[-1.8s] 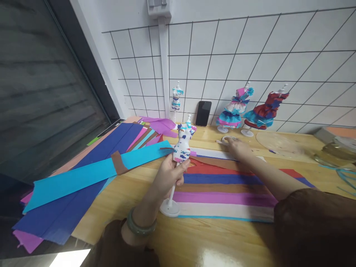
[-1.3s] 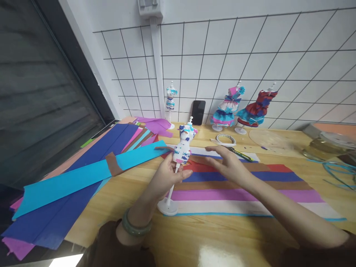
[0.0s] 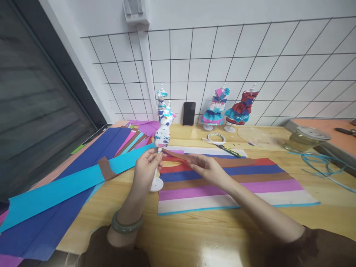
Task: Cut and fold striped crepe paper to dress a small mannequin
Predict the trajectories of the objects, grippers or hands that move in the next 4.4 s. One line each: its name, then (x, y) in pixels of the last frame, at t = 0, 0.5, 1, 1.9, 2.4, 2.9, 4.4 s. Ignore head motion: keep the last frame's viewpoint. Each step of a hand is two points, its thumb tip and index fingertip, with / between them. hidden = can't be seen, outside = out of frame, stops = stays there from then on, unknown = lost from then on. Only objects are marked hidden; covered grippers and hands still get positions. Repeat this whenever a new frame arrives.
small white mannequin with blue paper scraps: (164, 133) (162, 134) (159, 134) (159, 134) (163, 135) (170, 137) (176, 137)
brown crepe paper strip: (225, 162) (207, 157) (205, 159) (207, 163) (237, 165) stops
red crepe paper strip: (181, 159) (170, 156) (172, 157) (181, 157) (175, 161) hidden hidden
left hand: (163, 154)/(161, 150) (159, 152)/(157, 150) (157, 152)/(156, 151) (157, 151)/(155, 151) (165, 153)/(165, 153) (168, 154)/(173, 153) (158, 151)/(179, 150)
right hand: (190, 165)/(185, 157) (177, 169)/(178, 170) (178, 169)/(179, 167) (179, 180)/(178, 179) (182, 168)/(173, 155) (180, 169)/(183, 170) (187, 152)/(189, 155)

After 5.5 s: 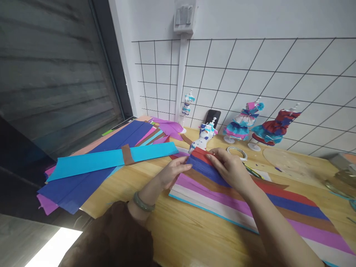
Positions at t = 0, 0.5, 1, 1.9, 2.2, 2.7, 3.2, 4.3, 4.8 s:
left hand: (194, 165)/(201, 158) (194, 166)/(200, 157) (195, 168)/(198, 159) (195, 165)/(198, 158) (197, 170)/(199, 158) (197, 172)/(199, 157) (195, 169)/(195, 154) (182, 151)/(198, 152) (183, 153)/(197, 155)
right hand: (209, 157)/(208, 157) (210, 156)/(209, 158) (207, 160)/(203, 158) (204, 160)/(203, 162) (203, 160)/(202, 159) (202, 162)/(201, 163) (203, 158)/(201, 158) (205, 158)/(205, 160) (206, 158)/(205, 160)

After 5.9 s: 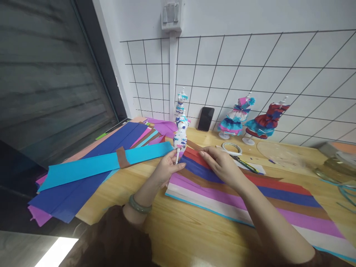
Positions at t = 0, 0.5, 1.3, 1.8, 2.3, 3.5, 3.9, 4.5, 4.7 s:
small white mannequin with blue paper scraps: (180, 136) (174, 135) (172, 134) (180, 137) (179, 137) (174, 134) (170, 133) (166, 131) (165, 132)
striped crepe paper sheet: (246, 197) (245, 196) (245, 194) (247, 197) (250, 192) (248, 189) (247, 188) (238, 189) (236, 189)
left hand: (187, 164)/(187, 149) (182, 158)/(178, 146) (180, 158)/(176, 145) (186, 163)/(183, 149) (186, 162)/(183, 152) (183, 159)/(179, 148) (173, 151)/(174, 145) (160, 149)/(176, 141) (165, 151)/(176, 142)
right hand: (202, 153)/(199, 155) (213, 165)/(222, 169) (216, 161)/(227, 166) (207, 160)/(212, 167) (221, 148)/(222, 154) (226, 143)/(227, 151) (223, 144)/(221, 151) (218, 143)/(215, 151) (217, 144)/(213, 151)

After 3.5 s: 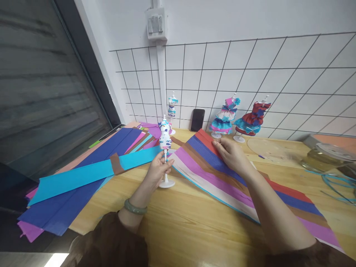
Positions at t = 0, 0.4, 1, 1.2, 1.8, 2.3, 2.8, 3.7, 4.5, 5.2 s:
small white mannequin with blue paper scraps: (165, 137) (161, 137) (156, 135) (156, 136) (154, 135) (148, 136) (158, 138) stops
striped crepe paper sheet: (236, 185) (234, 184) (225, 186) (223, 186) (220, 188) (218, 188) (222, 184) (225, 181) (212, 191) (221, 169)
left hand: (175, 161)/(171, 151) (164, 154)/(166, 148) (151, 153)/(167, 144) (156, 155)/(167, 145) (158, 154)/(165, 145) (146, 152)/(158, 143) (166, 154)/(165, 150) (159, 155)/(148, 145) (183, 176)/(185, 185) (203, 165)/(203, 158)
right hand: (214, 142)/(216, 150) (210, 144)/(210, 151) (206, 143)/(204, 151) (204, 144)/(203, 151) (204, 144)/(202, 151) (204, 145)/(203, 152) (232, 132)/(227, 137) (245, 127)/(242, 130) (224, 140)/(216, 137) (296, 120)/(286, 112)

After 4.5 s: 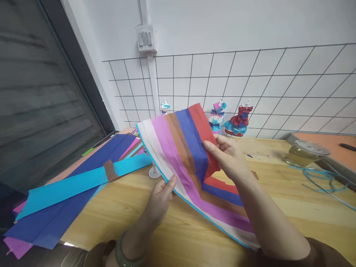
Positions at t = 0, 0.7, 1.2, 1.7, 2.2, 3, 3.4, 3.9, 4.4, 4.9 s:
striped crepe paper sheet: (200, 190) (206, 168) (203, 175) (191, 181) (194, 184) (191, 195) (198, 197) (200, 201) (203, 203) (203, 200)
left hand: (174, 178)/(176, 187) (193, 166)/(193, 160) (188, 156)/(193, 152) (183, 160)/(188, 160) (177, 163)/(180, 162) (177, 165)/(180, 157) (180, 168)/(177, 154) (182, 169)/(179, 155) (185, 174)/(182, 158) (186, 174)/(180, 159)
right hand: (207, 142)/(202, 139) (261, 122)/(254, 116) (244, 123)/(236, 121) (208, 144)/(207, 138) (205, 148)/(202, 143) (211, 169)/(203, 161) (224, 166)/(217, 156) (219, 190)/(211, 179) (220, 169)/(218, 160) (223, 176)/(219, 169)

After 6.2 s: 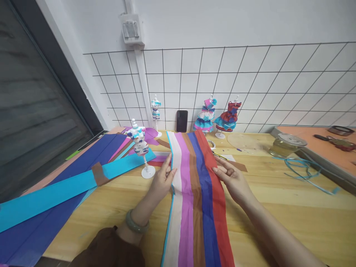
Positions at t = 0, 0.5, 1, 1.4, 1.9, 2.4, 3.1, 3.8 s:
striped crepe paper sheet: (197, 194) (197, 194) (197, 194) (197, 194) (197, 194) (209, 201) (210, 208) hidden
left hand: (175, 170)/(169, 154) (175, 170)/(168, 154) (175, 169)/(167, 153) (175, 169)/(168, 153) (175, 170)/(169, 154) (186, 172)/(180, 155) (177, 215)/(184, 195) unknown
right hand: (215, 168)/(213, 156) (216, 167)/(214, 157) (215, 167)/(213, 160) (215, 168)/(213, 162) (217, 167)/(211, 161) (211, 154)/(207, 152) (265, 168)/(265, 159) (256, 201)/(252, 191)

